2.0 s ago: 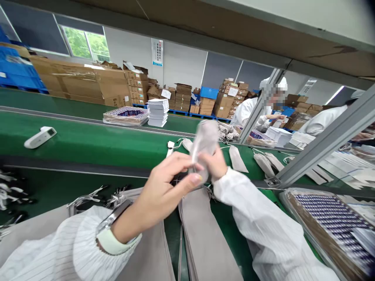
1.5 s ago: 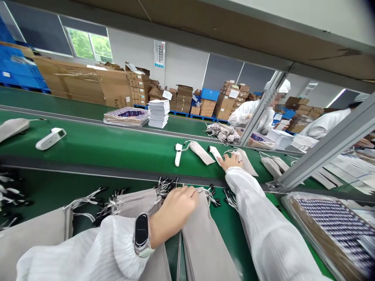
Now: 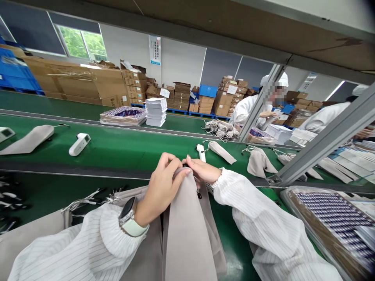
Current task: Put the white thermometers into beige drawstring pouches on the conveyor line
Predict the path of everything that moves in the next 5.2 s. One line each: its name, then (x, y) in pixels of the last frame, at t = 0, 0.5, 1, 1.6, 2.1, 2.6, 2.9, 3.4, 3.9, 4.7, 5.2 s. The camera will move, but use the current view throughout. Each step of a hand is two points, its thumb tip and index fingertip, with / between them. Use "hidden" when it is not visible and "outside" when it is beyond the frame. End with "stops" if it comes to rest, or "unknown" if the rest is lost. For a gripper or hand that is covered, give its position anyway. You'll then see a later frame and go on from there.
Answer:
beige drawstring pouch: (187, 226) (212, 211) (211, 153) (312, 174) stops
white thermometer: (201, 152) (201, 152) (216, 153) (225, 154) (243, 150) (210, 134) (205, 149) (190, 159) hidden hidden hidden
beige drawstring pouch: hidden (189, 239) (189, 239) (205, 235) (216, 238) (227, 232) (223, 232) hidden hidden (209, 177) (243, 171)
left hand: (187, 169)/(183, 173) (187, 172)/(177, 189) (191, 192)/(193, 184) (183, 204)/(184, 205) (201, 204)/(189, 206) (204, 196)/(197, 202) (204, 194)/(190, 202) (185, 166)/(179, 171) (186, 162)/(179, 169) (195, 177)/(196, 177) (191, 212)/(188, 209)
right hand: (187, 155)/(182, 171) (215, 141)/(209, 151) (211, 143)/(216, 138) (226, 161)/(231, 151) (240, 154)/(242, 146) (219, 145)/(214, 128) (200, 160)/(209, 128) (190, 153)/(183, 162) (188, 161)/(182, 183) (205, 160)/(199, 148) unknown

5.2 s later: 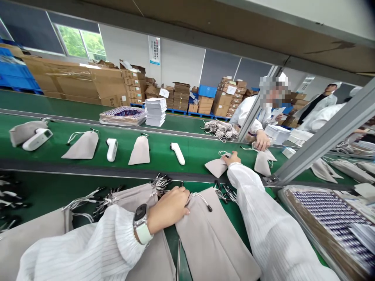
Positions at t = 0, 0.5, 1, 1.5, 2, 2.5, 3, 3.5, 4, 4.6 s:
beige drawstring pouch: (259, 171) (328, 171) stops
white thermometer: (178, 153) (189, 151) (211, 138) (194, 150) hidden hidden hidden hidden hidden hidden
beige drawstring pouch: (205, 238) (207, 236) (212, 232) (204, 213) (193, 196) (187, 171) (222, 156) (283, 162) stops
white thermometer: (111, 149) (111, 149) (111, 149) (111, 149) (111, 149) (111, 149) (111, 149) (175, 150) (191, 132) (176, 154)
beige drawstring pouch: hidden hidden hidden (221, 239) (221, 239) (221, 239) (221, 239) (195, 230) (205, 209) (178, 206)
left hand: (190, 210)/(187, 207) (199, 204)/(192, 206) (201, 195)/(196, 203) (185, 166)/(184, 172) (187, 172)/(184, 182) (206, 204)/(213, 191) (197, 234)/(203, 224) (180, 195)/(185, 197) (194, 177)/(185, 183) (180, 162)/(178, 167)

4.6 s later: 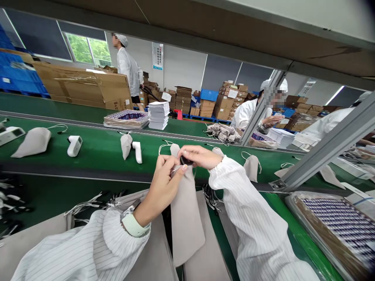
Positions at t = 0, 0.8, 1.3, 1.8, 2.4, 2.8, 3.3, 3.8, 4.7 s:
beige drawstring pouch: (185, 215) (156, 225) (187, 196) (182, 199) (273, 162) stops
white thermometer: (137, 151) (137, 151) (137, 151) (137, 151) (137, 151) (192, 153) (207, 151) (186, 155) hidden
beige drawstring pouch: (208, 254) (208, 254) (208, 254) (208, 254) (208, 254) (194, 239) (199, 235) (190, 215) (185, 201)
left hand: (185, 167)/(182, 172) (180, 162)/(176, 168) (184, 172)/(173, 184) (190, 167)/(191, 183) (188, 210)/(193, 210) (178, 200)/(189, 199) (193, 197)/(188, 202) (185, 166)/(182, 170) (175, 153)/(179, 165)
right hand: (183, 151)/(182, 156) (178, 148)/(175, 169) (204, 137)/(202, 149) unknown

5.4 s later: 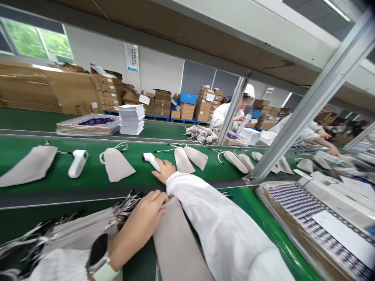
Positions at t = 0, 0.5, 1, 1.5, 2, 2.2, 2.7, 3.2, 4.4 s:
white thermometer: (152, 162) (158, 151) (155, 169) (174, 159) hidden hidden hidden hidden hidden
beige drawstring pouch: (179, 246) (174, 237) (181, 247) (181, 242) (146, 225) (165, 213) (159, 163) (174, 159) hidden
white thermometer: (78, 162) (78, 162) (78, 162) (78, 162) (78, 162) (78, 162) (78, 162) (78, 162) (167, 154)
beige drawstring pouch: hidden hidden hidden hidden (183, 249) (183, 249) (183, 249) (171, 252) (176, 244)
left hand: (164, 207)/(168, 208) (165, 195)/(164, 205) (172, 204)/(172, 210) (170, 194)/(172, 201) (149, 172)/(151, 174) (157, 181)/(154, 194) (167, 188)/(175, 195) (170, 214)/(172, 215) (168, 198)/(162, 205)
right hand: (155, 171)/(157, 158) (157, 156)/(163, 141) (154, 166)/(155, 160) (178, 140)/(189, 134) (159, 157)/(158, 177) (183, 144)/(183, 153) (161, 162)/(170, 146) (177, 166)/(178, 154) (162, 153)/(171, 131)

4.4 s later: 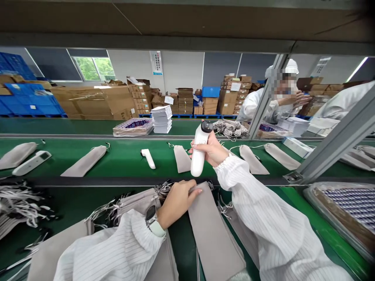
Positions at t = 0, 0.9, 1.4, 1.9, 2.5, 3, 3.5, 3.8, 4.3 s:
beige drawstring pouch: (212, 230) (180, 230) (171, 232) (205, 211) (223, 158) (239, 161) (261, 164) stops
white thermometer: (148, 158) (148, 158) (148, 158) (148, 158) (148, 158) (198, 155) (196, 151) (201, 145) (190, 164)
beige drawstring pouch: hidden hidden (210, 234) (210, 234) (219, 249) (217, 239) (226, 243) (220, 234) (196, 226)
left hand: (200, 189)/(195, 195) (190, 168)/(182, 177) (180, 162)/(166, 172) (194, 179)/(169, 192) (205, 200)/(210, 198) (197, 200)/(196, 200) (204, 217)/(196, 213) (197, 198)/(196, 202) (191, 174)/(187, 181)
right hand: (193, 147)/(199, 126) (186, 160)/(196, 175) (180, 161)/(180, 186) (214, 137)/(210, 148) (218, 140)/(218, 135) (200, 161)/(201, 155) (199, 154)/(199, 144) (200, 153)/(203, 132) (190, 156)/(190, 156)

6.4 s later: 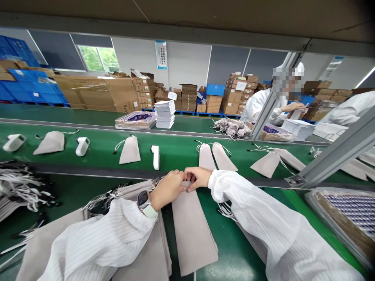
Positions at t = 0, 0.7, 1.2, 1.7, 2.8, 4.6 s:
white thermometer: (155, 156) (155, 156) (178, 157) (192, 145) hidden hidden
beige drawstring pouch: (192, 230) (187, 223) (197, 235) (193, 220) (203, 204) (210, 155)
beige drawstring pouch: hidden (218, 236) (218, 236) (218, 236) (218, 236) (193, 217)
left hand: (187, 186)/(185, 184) (193, 173)/(190, 182) (198, 190)/(201, 193) (192, 175)/(192, 184) (192, 176)/(186, 191) (189, 183)/(185, 176)
right hand: (188, 194)/(186, 182) (194, 175)/(197, 177) (176, 170)/(179, 162) (190, 151)/(196, 141) (206, 140)/(207, 148) (188, 181)/(187, 175)

